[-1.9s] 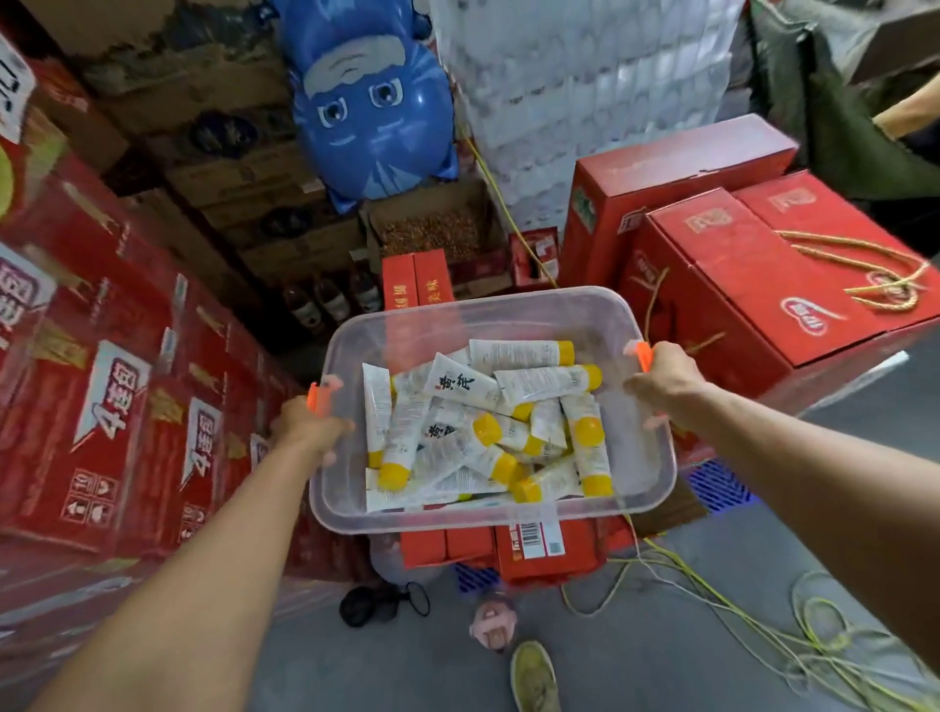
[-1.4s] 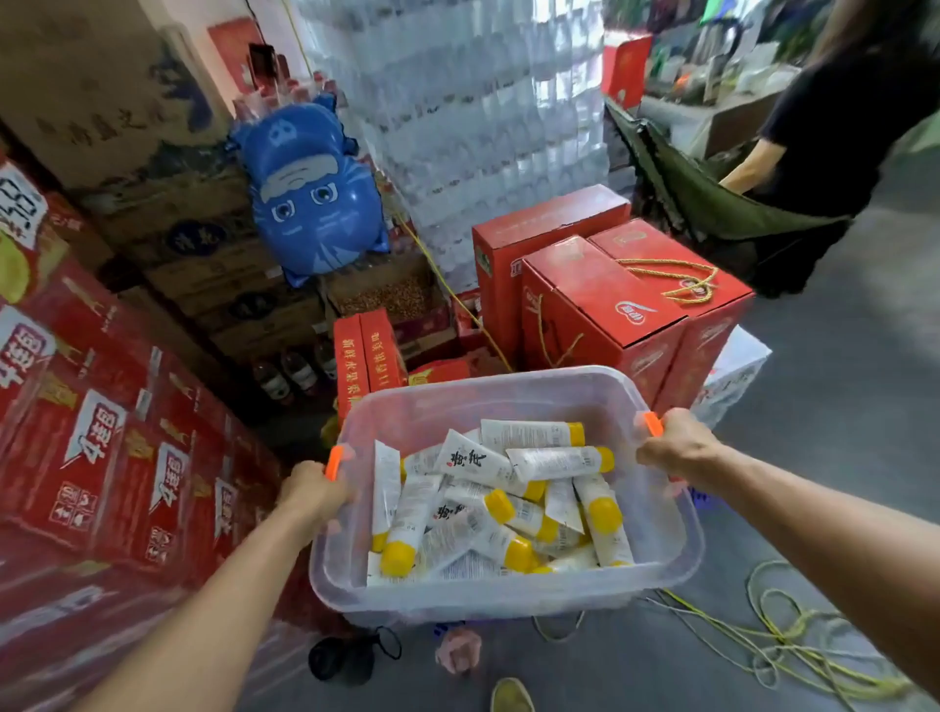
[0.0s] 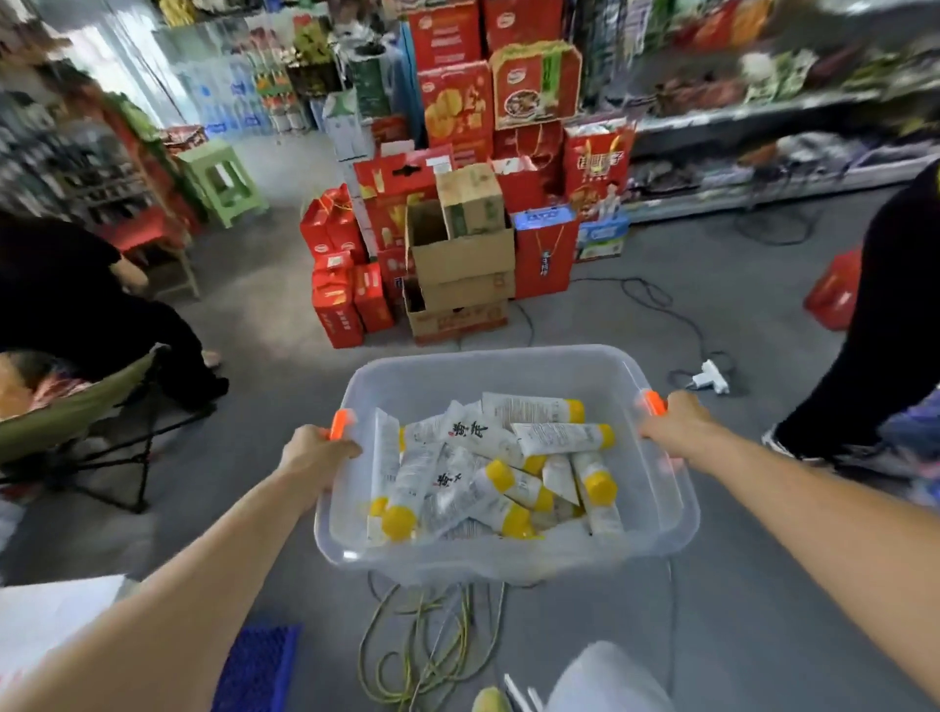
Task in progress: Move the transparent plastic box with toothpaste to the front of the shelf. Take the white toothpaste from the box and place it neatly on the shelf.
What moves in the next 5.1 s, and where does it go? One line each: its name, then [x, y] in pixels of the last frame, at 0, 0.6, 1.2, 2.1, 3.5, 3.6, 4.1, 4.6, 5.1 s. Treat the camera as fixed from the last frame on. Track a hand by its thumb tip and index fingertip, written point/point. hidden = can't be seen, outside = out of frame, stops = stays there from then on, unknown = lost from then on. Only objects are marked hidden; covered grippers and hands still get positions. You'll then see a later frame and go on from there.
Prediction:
transparent plastic box with orange latches: [505, 461] [621, 216] [670, 114] [799, 51] [854, 77] [857, 69] stops
white toothpaste tube with yellow cap: [489, 439] [489, 439] [489, 439] [489, 439] [489, 439] [489, 439] [829, 96] [853, 63] outside
white toothpaste tube with yellow cap: [411, 489] [411, 489] [411, 489] [411, 489] [411, 489] [411, 489] [810, 105] [828, 78] [846, 15]
left hand: [359, 445]/[351, 452] [515, 237]/[507, 243] [596, 131]/[585, 137] [730, 72]/[725, 74] [799, 103]/[788, 111] [802, 97]/[784, 96] [816, 116]/[798, 113] [816, 83]/[819, 89] [844, 25]/[843, 29]
right hand: [647, 431]/[660, 423] [709, 223]/[717, 219] [735, 136]/[742, 134] [855, 66]/[860, 71] [880, 89]/[880, 94] [880, 86]/[883, 81] [854, 118]/[832, 116] [857, 76]/[865, 79] [877, 7]/[870, 18]

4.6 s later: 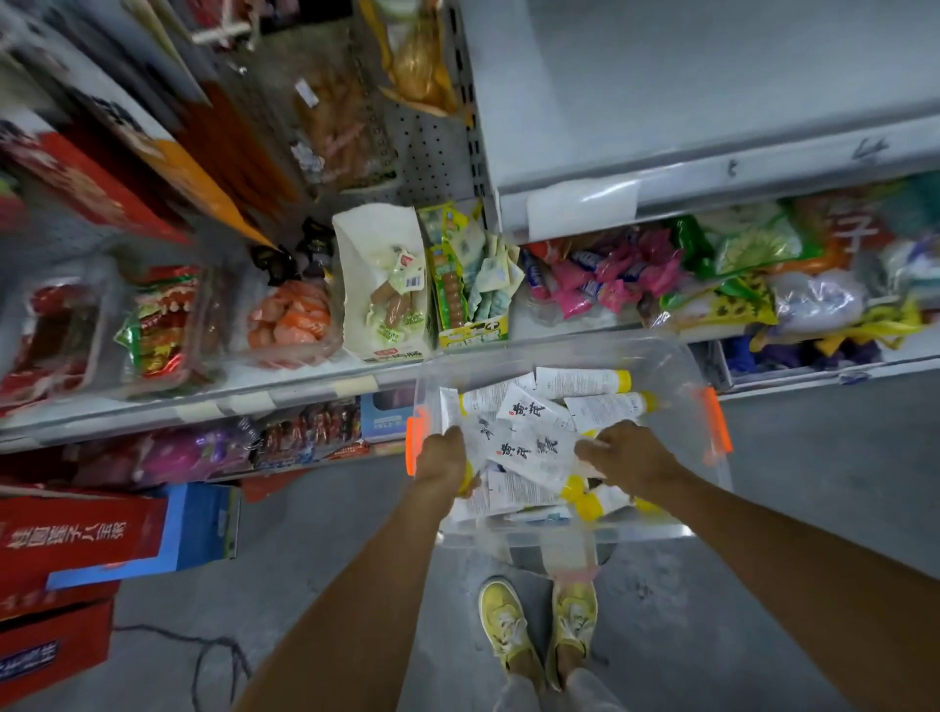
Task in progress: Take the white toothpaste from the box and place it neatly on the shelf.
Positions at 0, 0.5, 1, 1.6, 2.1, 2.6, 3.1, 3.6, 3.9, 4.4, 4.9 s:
white toothpaste tube with yellow cap: [546, 426] [517, 357] outside hidden outside outside outside stops
white toothpaste tube with yellow cap: [474, 446] [397, 382] [234, 71] outside outside outside hidden hidden hidden hidden hidden
left hand: [454, 435]/[467, 449] [415, 395]/[419, 407] [193, 91]/[226, 79] unknown
right hand: [575, 441]/[597, 463] [524, 384]/[521, 397] outside unknown

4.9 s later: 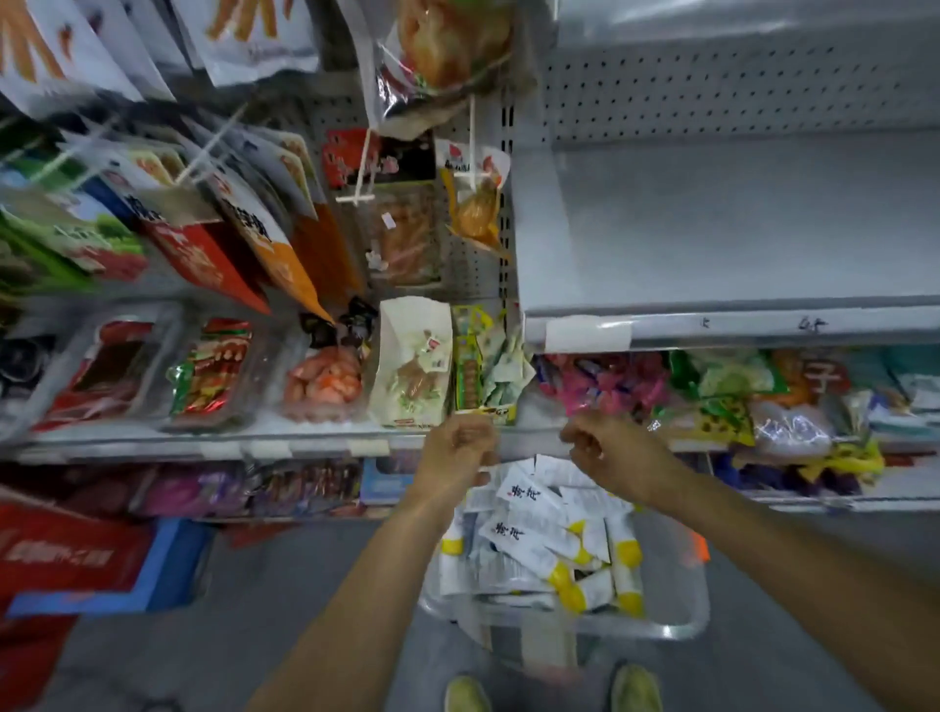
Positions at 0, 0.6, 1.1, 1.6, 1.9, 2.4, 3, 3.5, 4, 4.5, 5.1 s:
white toothpaste tube with yellow cap: [595, 504] [589, 503] [595, 511] [596, 477] [652, 414] outside outside outside outside outside hidden
white toothpaste tube with yellow cap: [539, 501] [542, 499] [560, 506] [551, 503] [580, 459] [647, 255] outside outside outside outside outside
left hand: [493, 436]/[494, 427] [525, 489]/[498, 489] [549, 484]/[540, 488] [530, 452]/[534, 464] [560, 406]/[566, 404] [640, 145]/[629, 139] outside outside outside outside outside
right hand: [573, 448]/[564, 439] [613, 516]/[606, 482] [604, 509]/[602, 501] [597, 459]/[582, 468] [645, 408]/[624, 421] [846, 197]/[803, 135] outside outside outside outside outside

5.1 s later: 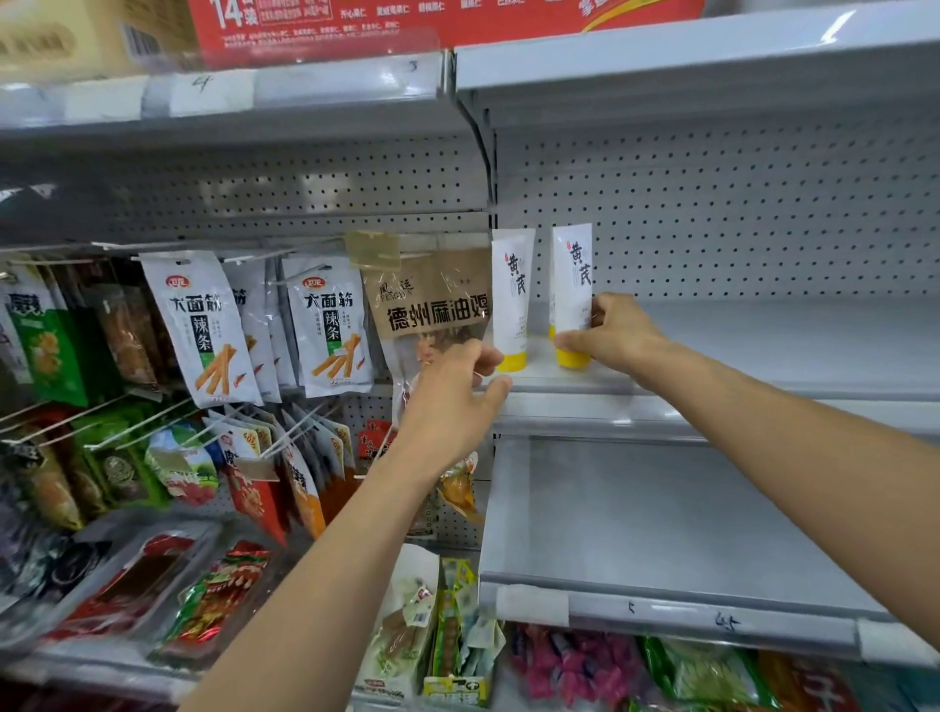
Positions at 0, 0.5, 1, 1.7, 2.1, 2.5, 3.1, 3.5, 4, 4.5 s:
white toothpaste tube with yellow cap: hidden hidden hidden outside outside outside [516, 704] [535, 572] [601, 377] [658, 279]
white toothpaste tube with yellow cap: hidden hidden outside outside outside outside outside [445, 608] [462, 429] [513, 334]
left hand: [506, 372]/[504, 352] [506, 374]/[505, 357] [514, 479]/[511, 470] outside outside outside [461, 699]/[459, 696] [445, 577]/[442, 574] [477, 427]/[450, 403] [526, 339]/[506, 328]
right hand: [554, 342]/[570, 323] [550, 343]/[564, 327] [572, 441]/[563, 419] outside outside outside outside [533, 610]/[539, 582] [583, 433]/[589, 400] [623, 320]/[645, 288]

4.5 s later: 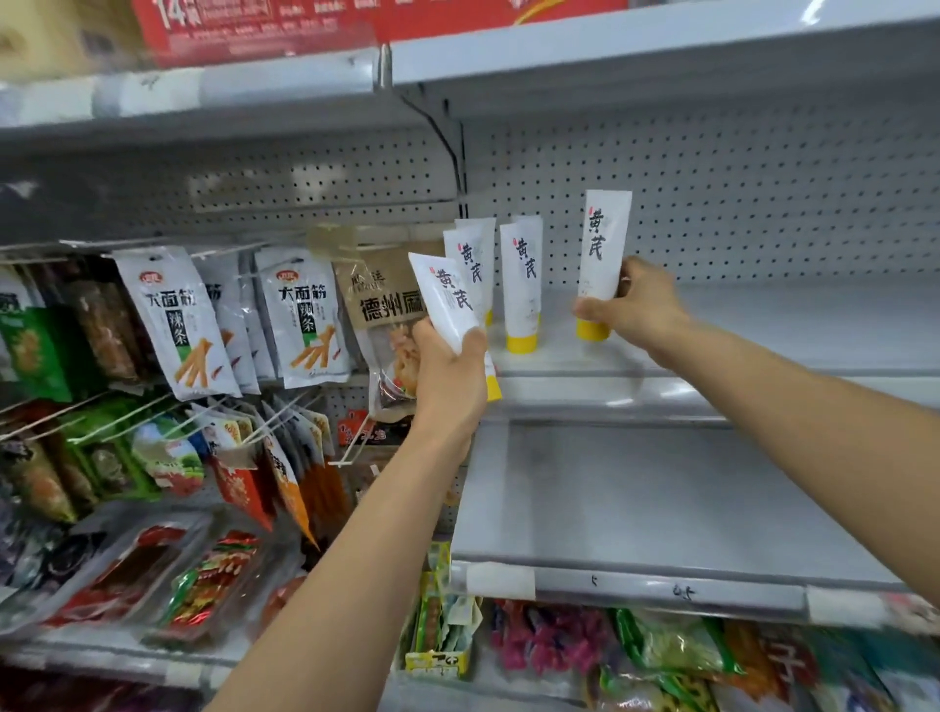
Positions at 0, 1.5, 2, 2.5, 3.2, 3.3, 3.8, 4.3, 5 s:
white toothpaste tube with yellow cap: [455, 320] [507, 296] [589, 269] [578, 286] stops
left hand: [472, 325]/[454, 315] [533, 316]/[506, 283] [540, 361]/[527, 333] [523, 369]/[514, 348] [467, 520]/[464, 507] [455, 584]/[453, 572] outside outside outside
right hand: [571, 305]/[595, 273] [505, 371]/[523, 349] [563, 324]/[588, 294] [560, 335]/[576, 306] [511, 509]/[507, 486] [506, 571]/[503, 550] outside outside outside

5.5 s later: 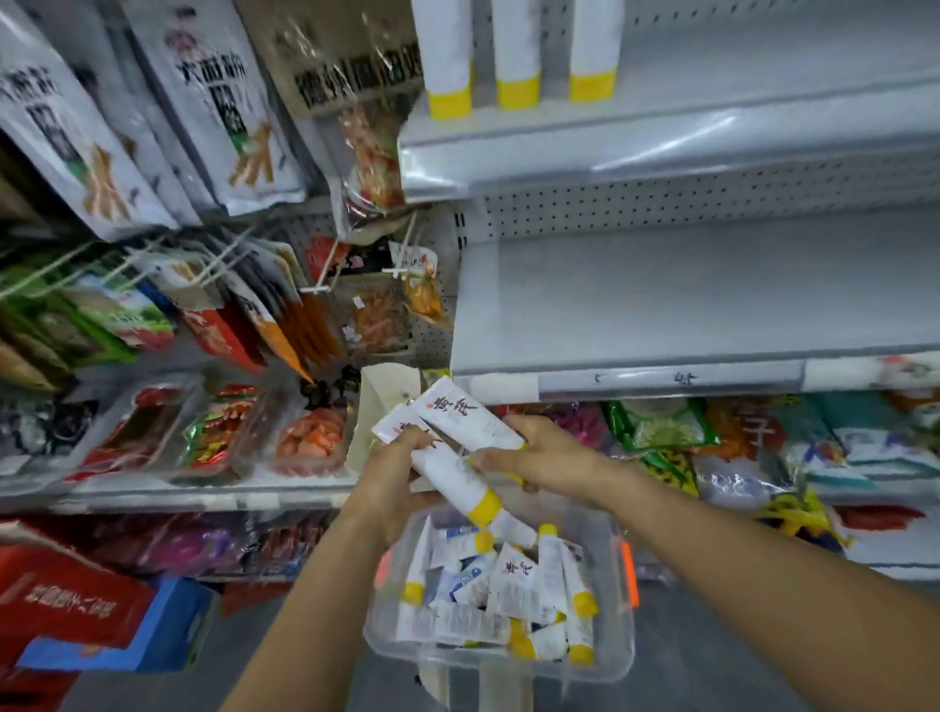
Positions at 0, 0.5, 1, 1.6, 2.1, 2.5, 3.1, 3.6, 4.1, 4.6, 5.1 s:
white toothpaste tube with yellow cap: [473, 423] [479, 208] outside outside outside outside outside hidden hidden hidden hidden
white toothpaste tube with yellow cap: [442, 467] [427, 320] [576, 151] [628, 96] [625, 90] [645, 33] outside outside outside hidden hidden
left hand: [429, 441]/[441, 439] [419, 269]/[427, 263] [556, 93]/[570, 96] [611, 41]/[610, 47] [604, 39]/[619, 40] outside [643, 64]/[631, 60] [626, 82]/[620, 81] [564, 226]/[560, 217] [470, 512]/[468, 511] [476, 551]/[475, 517]
right hand: [471, 457]/[481, 448] [508, 258]/[498, 255] [704, 14]/outside [654, 37]/outside [676, 20]/outside [633, 132]/[636, 122] [664, 34]/outside [649, 50]/[663, 19] [657, 159]/[642, 133] [545, 505]/[542, 499] [584, 581]/[562, 566]

